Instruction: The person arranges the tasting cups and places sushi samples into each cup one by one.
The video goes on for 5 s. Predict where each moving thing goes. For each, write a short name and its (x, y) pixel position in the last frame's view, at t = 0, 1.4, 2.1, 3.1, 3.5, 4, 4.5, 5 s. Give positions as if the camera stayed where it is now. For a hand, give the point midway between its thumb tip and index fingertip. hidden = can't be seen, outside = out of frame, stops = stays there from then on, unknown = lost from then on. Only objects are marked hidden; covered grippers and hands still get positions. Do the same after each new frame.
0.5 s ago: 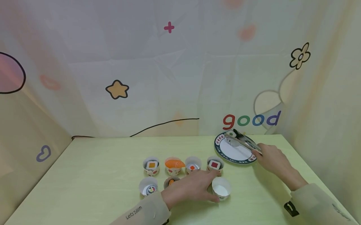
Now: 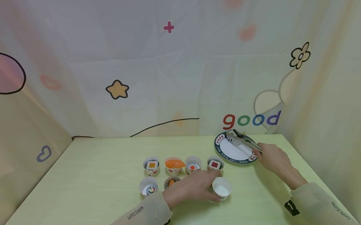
metal serving tongs: (249, 142) (255, 152) (256, 155) (260, 164) (261, 168) (263, 173) (264, 178) (264, 181)
sushi roll with green center: hidden (235, 147) (232, 149) (230, 157) (229, 163) (227, 167) (227, 173) (226, 177)
right hand: (252, 149) (261, 160) (261, 162) (266, 166) (268, 169) (270, 174) (271, 178) (270, 181)

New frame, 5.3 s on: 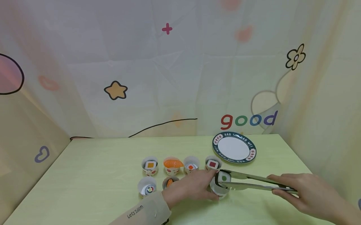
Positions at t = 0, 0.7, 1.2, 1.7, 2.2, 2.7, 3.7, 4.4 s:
metal serving tongs: (259, 182) (257, 187) (257, 187) (258, 187) (256, 185) (260, 181) (270, 169) (287, 167)
sushi roll with green center: (223, 179) (221, 185) stops
left hand: (218, 182) (217, 183) (217, 184) (217, 184) (217, 183) (218, 181) (216, 177) (211, 176)
right hand: (265, 182) (263, 185) (263, 185) (263, 185) (262, 183) (266, 181) (275, 174) (292, 170)

